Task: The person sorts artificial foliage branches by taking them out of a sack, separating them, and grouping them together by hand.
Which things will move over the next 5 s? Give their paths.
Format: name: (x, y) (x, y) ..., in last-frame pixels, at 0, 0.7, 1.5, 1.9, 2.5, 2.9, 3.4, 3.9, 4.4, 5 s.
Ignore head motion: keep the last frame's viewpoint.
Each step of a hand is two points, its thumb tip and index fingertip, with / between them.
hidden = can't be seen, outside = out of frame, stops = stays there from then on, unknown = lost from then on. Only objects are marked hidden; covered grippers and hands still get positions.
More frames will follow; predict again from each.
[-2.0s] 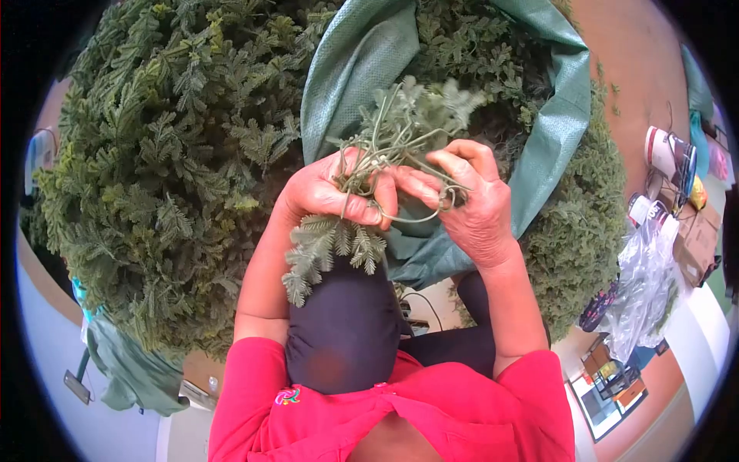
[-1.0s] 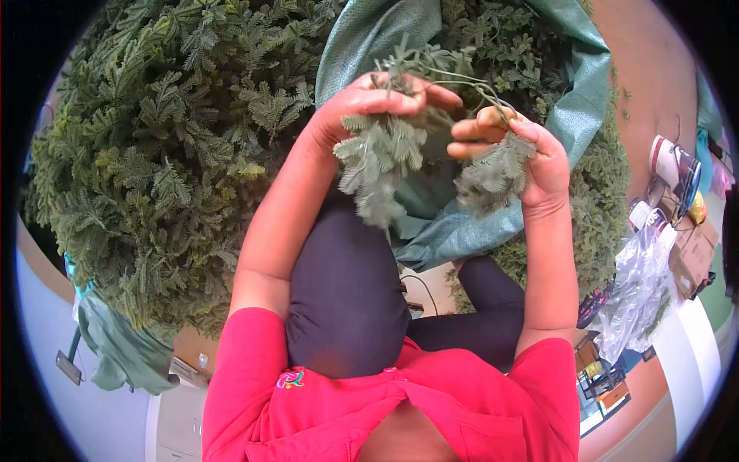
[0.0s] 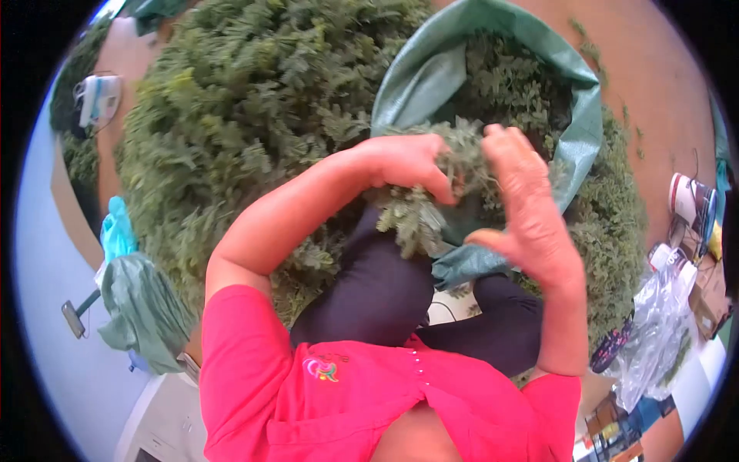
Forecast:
green woven sack: (491, 121) (491, 121) (491, 121) (491, 121) (491, 121) (491, 121) (491, 121) (491, 121) (489, 137) (593, 184)
bunch of artificial fir branches: (433, 185) (529, 437) (581, 409) (512, 414) (215, 234) hidden hidden hidden hidden hidden
left hand: (446, 197)/(450, 189) (483, 438)/(485, 427) (586, 428)/(631, 375) (529, 407)/(534, 377) (205, 222)/(192, 211) (154, 147)/(114, 132) (143, 123)/(96, 96) (442, 145)/(446, 99) (453, 82)/(427, 52) (478, 24)/outside
right hand: (489, 231)/(492, 140) (537, 451)/(539, 444) (617, 398)/(601, 398) (586, 434)/(583, 419) outside (531, 379)/(539, 380) (390, 406)/(389, 411) (411, 391)/(417, 390) (579, 182)/(608, 182) (679, 271)/(681, 262)

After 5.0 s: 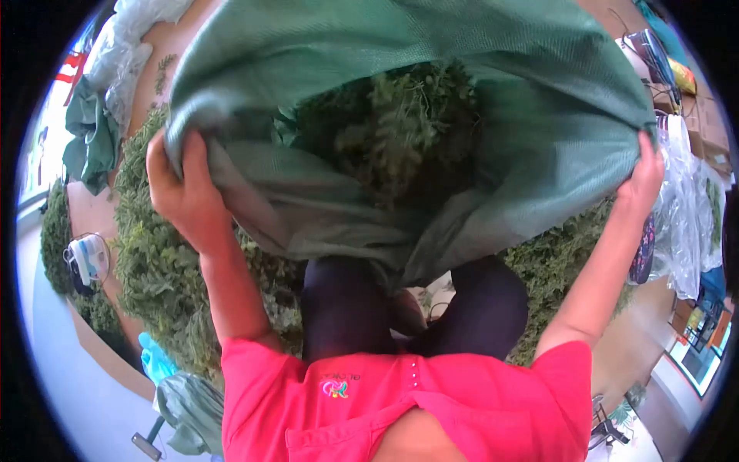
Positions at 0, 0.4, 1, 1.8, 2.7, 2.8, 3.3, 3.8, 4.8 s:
green woven sack: (404, 133) (374, 134) (362, 145) stops
bunch of artificial fir branches: hidden hidden hidden (394, 128) (349, 158) (310, 166) (284, 146) (272, 154) (355, 156)
artificial fir sprig: hidden hidden hidden hidden hidden hidden hidden (355, 173) (371, 149)
left hand: (194, 136)/(185, 121) (331, 119)/(330, 89) (320, 101)/(312, 86) (360, 139)/(351, 98) (350, 155)/(353, 158) (306, 142)/(319, 150) (261, 134)/(267, 128) (249, 140)/(255, 149) (360, 154)/(368, 135)
right hand: (640, 129)/(638, 117) (428, 104)/(417, 76) (347, 67)/(361, 51) (409, 113)/(405, 111) (370, 114)/(382, 134) (350, 83)/(350, 86) (400, 194)/(405, 188) (374, 153)/(373, 153) (406, 111)/(396, 123)

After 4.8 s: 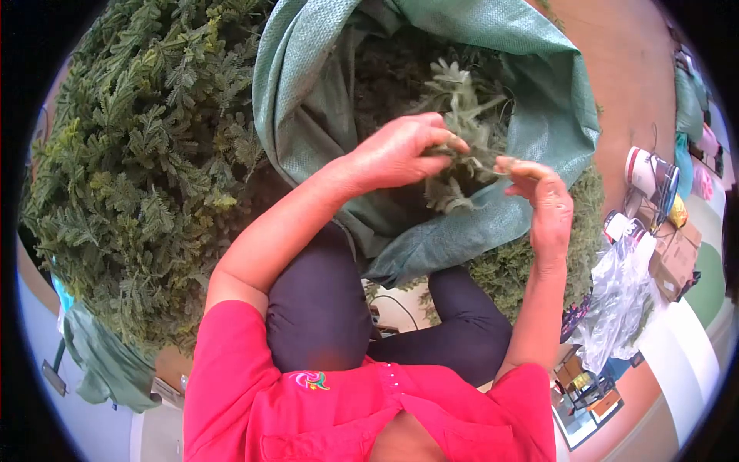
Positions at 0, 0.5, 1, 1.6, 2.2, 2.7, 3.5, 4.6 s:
bunch of artificial fir branches: (436, 156) (344, 108) (464, 146) (479, 161) (307, 80) (405, 119) (343, 125) (301, 111)
artificial fir sprig: (468, 167) (560, 187) (512, 198) (531, 207) (550, 182) (535, 179) hidden hidden
left hand: (443, 158)/(467, 145) (356, 81)/(362, 77) (476, 159)/(507, 115) (487, 181)/(515, 159) (314, 31)/(358, 40) (424, 104)/(462, 59) (259, 86)/(289, 91) (276, 65)/(309, 15)
right hand: (549, 175)/(517, 166) (616, 210)/(607, 204) (606, 197)/(579, 209) (608, 212)/(619, 175) (612, 192)/(609, 160) (605, 185)/(601, 150) (503, 50)/(489, 18) (613, 89)/(578, 69)

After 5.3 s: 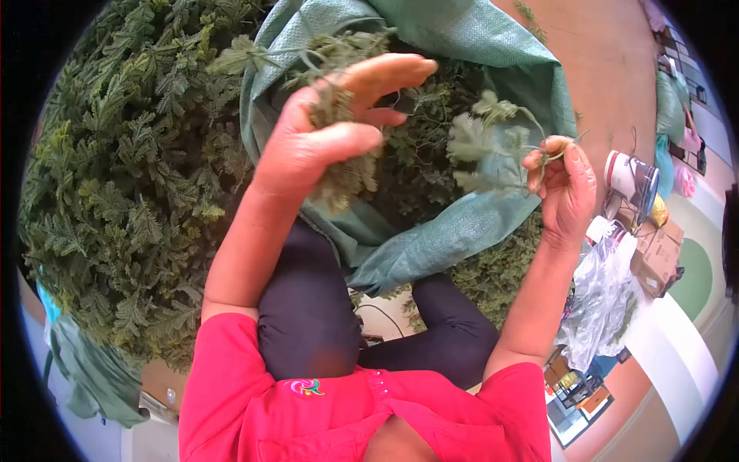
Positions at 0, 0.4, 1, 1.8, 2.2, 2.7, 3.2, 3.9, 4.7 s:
bunch of artificial fir branches: (337, 127) (403, 153) (412, 165) (368, 172) (272, 121) (263, 129) (276, 129) (345, 127) (397, 132)
artificial fir sprig: (491, 144) (464, 200) (462, 231) hidden hidden hidden hidden hidden hidden
artificial fir sprig: hidden hidden hidden hidden hidden (404, 100) (515, 106) (513, 189) (441, 162)
left hand: (377, 136)/(409, 57) (434, 189)/(467, 144) (439, 218)/(440, 208) (369, 176)/(356, 169) (216, 68)/(236, 59) (221, 74)/(234, 41) (236, 80)/(259, 36) (384, 132)/(413, 79) (420, 139)/(432, 125)
right hand: (576, 148)/(546, 142) (541, 144)/(511, 164) (516, 245)/(516, 241) (426, 87)/(413, 29) (457, 117)/(455, 115) (418, 97)/(432, 99) (593, 125)/(565, 111) (601, 174)/(563, 156) (489, 121)/(461, 149)

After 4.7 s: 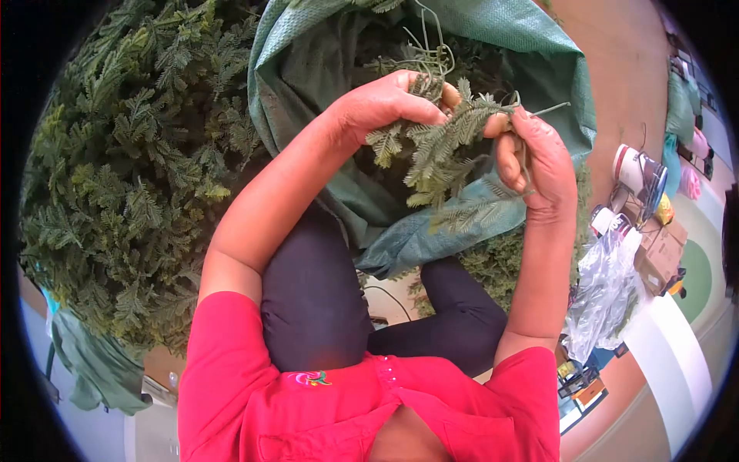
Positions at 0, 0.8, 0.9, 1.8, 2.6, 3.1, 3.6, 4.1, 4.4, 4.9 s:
bunch of artificial fir branches: (421, 110) (403, 113) (401, 112) (416, 151) (412, 195) (534, 360) (548, 344) (516, 450) (507, 405) (549, 378)
artificial fir sprig: (468, 144) (449, 138) (441, 131) (450, 140) hidden hidden hidden hidden hidden hidden
left hand: (446, 119)/(458, 105) (421, 127)/(435, 117) (419, 118)/(431, 111) (448, 164)/(457, 150) (447, 213)/(447, 213) (502, 348)/(490, 334) (576, 358)/(622, 310) (517, 415)/(524, 398) (510, 383)/(513, 370) (562, 381)/(566, 382)
right hand: (519, 106)/(489, 132) (493, 115)/(475, 138) (489, 118)/(470, 142) (483, 117)/(462, 120) (468, 213)/(463, 146) (559, 342)/(557, 341) (565, 336)/(567, 334) outside (518, 452)/(506, 435) (363, 376)/(365, 375)

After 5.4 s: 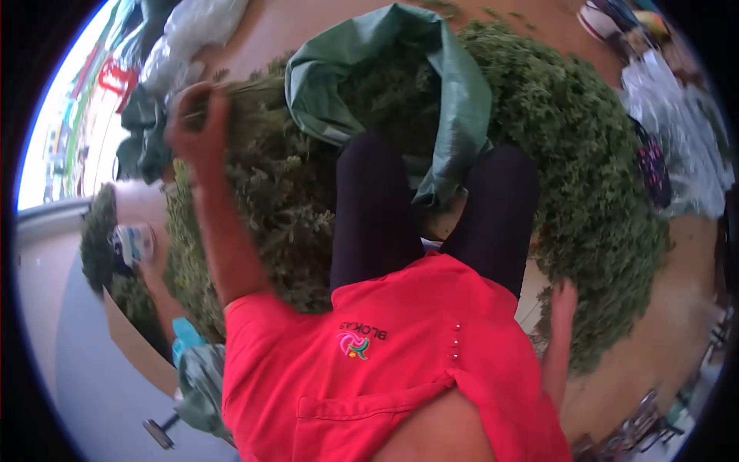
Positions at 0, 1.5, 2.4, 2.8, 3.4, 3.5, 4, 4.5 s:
small bunch of artificial fir sprigs: hidden (377, 46) (359, 63) (368, 84) (348, 99) (344, 105) (306, 98) (302, 107)
left hand: (217, 91)/(211, 87) (327, 74)/(323, 59) (326, 60)/(313, 43) (350, 71)/(361, 71) (336, 96)/(341, 97) (325, 99)/(330, 103) (289, 104)/(299, 102) (283, 106)/(291, 96)
right hand: (557, 282)/(561, 280) (381, 17)/(381, 21) (365, 34)/(370, 48) (363, 50)/(368, 64) (349, 78)/(347, 79) (359, 94)/(356, 91) (381, 106)/(375, 93) (371, 41)/(368, 47)

